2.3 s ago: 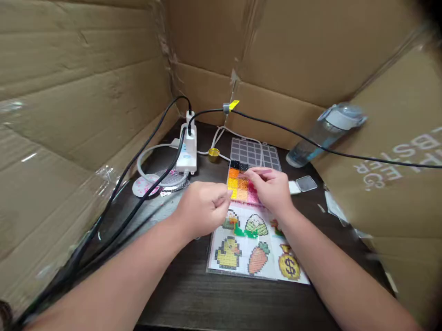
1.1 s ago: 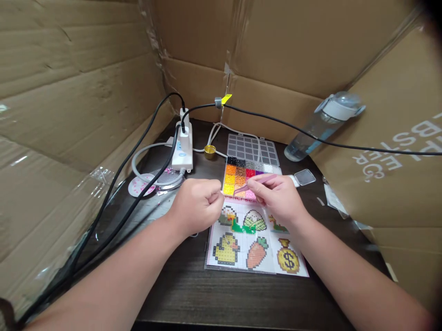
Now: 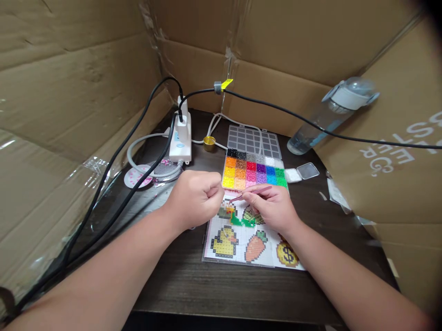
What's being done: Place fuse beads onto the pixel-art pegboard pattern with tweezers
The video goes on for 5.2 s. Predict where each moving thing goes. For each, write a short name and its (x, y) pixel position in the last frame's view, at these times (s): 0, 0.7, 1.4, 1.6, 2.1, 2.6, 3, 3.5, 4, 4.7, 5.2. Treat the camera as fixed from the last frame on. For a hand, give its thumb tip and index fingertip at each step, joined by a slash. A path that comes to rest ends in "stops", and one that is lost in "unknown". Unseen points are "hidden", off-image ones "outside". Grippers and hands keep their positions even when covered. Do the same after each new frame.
pink tweezers: (246, 196) (260, 166) (245, 194) (244, 197) (244, 198) (243, 198) (243, 199) (254, 164) stops
right hand: (242, 194)/(238, 196) (254, 164)/(247, 169) (242, 195)/(241, 196) (241, 197)/(238, 198) (240, 198)/(237, 199) (239, 198)/(237, 200) (240, 198)/(238, 199) (251, 161)/(245, 166) (252, 160)/(244, 167) (249, 161)/(246, 168) (252, 159)/(249, 166)

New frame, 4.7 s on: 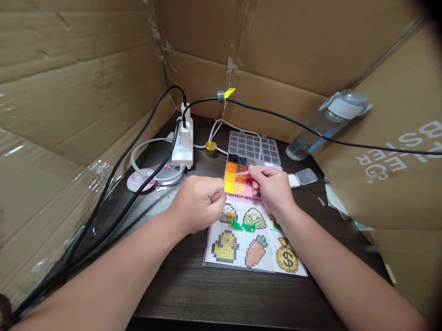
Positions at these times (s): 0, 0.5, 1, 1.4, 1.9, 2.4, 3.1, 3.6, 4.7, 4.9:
pink tweezers: (253, 172) (255, 171) (245, 199) (245, 200) (245, 199) (247, 198) (250, 198) (249, 199) (245, 198) (245, 198)
right hand: (250, 167)/(247, 173) (253, 164)/(250, 171) (241, 201)/(238, 204) (241, 202)/(238, 204) (241, 199)/(238, 202) (243, 196)/(240, 201) (247, 197)/(244, 203) (247, 197)/(244, 204) (242, 198)/(240, 203) (241, 198)/(239, 203)

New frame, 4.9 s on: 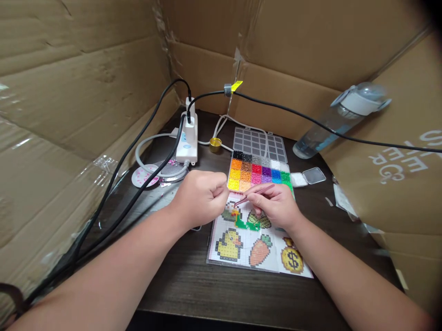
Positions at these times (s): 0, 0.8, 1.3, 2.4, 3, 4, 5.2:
pink tweezers: (250, 196) (254, 193) (253, 196) (251, 197) (249, 198) (257, 165) (257, 194)
right hand: (246, 196)/(244, 201) (252, 190)/(250, 197) (246, 196)/(249, 197) (246, 197)/(246, 197) (244, 198)/(243, 198) (249, 162)/(254, 162) (248, 194)/(251, 192)

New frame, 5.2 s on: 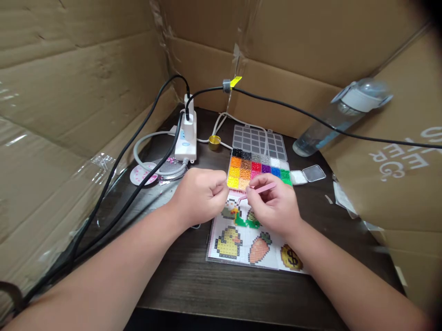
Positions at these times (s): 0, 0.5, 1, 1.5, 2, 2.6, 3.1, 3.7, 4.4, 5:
pink tweezers: (257, 191) (255, 194) (252, 194) (251, 196) (259, 162) (259, 164) (255, 192) (255, 194) (254, 194) (258, 163)
right hand: (248, 192)/(251, 190) (248, 194)/(248, 194) (245, 195)/(246, 194) (246, 197)/(244, 198) (253, 156)/(258, 152) (255, 158)/(261, 155) (247, 191)/(246, 187) (249, 194)/(246, 192) (248, 194)/(244, 193) (253, 159)/(257, 155)

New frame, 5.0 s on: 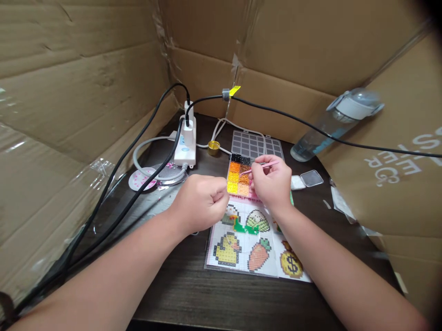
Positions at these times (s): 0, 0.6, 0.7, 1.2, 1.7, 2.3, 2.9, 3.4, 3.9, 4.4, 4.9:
pink tweezers: (257, 168) (258, 171) (263, 171) (257, 202) (255, 201) (254, 202) (256, 201) (253, 203) (254, 203) (256, 168) (255, 170)
right hand: (252, 165)/(256, 160) (254, 165)/(257, 165) (259, 165)/(263, 165) (248, 203)/(245, 200) (248, 201)/(245, 198) (247, 201)/(244, 198) (249, 200)/(246, 196) (247, 201)/(243, 199) (248, 201)/(243, 200) (249, 164)/(252, 160) (251, 163)/(255, 163)

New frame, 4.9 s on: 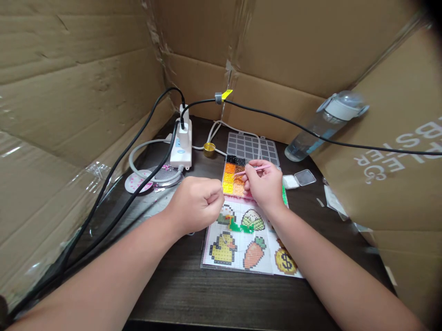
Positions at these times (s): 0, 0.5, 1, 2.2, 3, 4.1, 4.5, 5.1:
pink tweezers: (250, 171) (255, 187) (248, 201) (248, 170) (246, 201) (244, 201) (244, 203) (253, 168)
right hand: (246, 164)/(249, 163) (248, 184)/(249, 178) (241, 201)/(237, 197) (243, 168)/(243, 165) (240, 200)/(235, 198) (238, 201)/(232, 200) (238, 201)/(232, 200) (248, 162)/(249, 160)

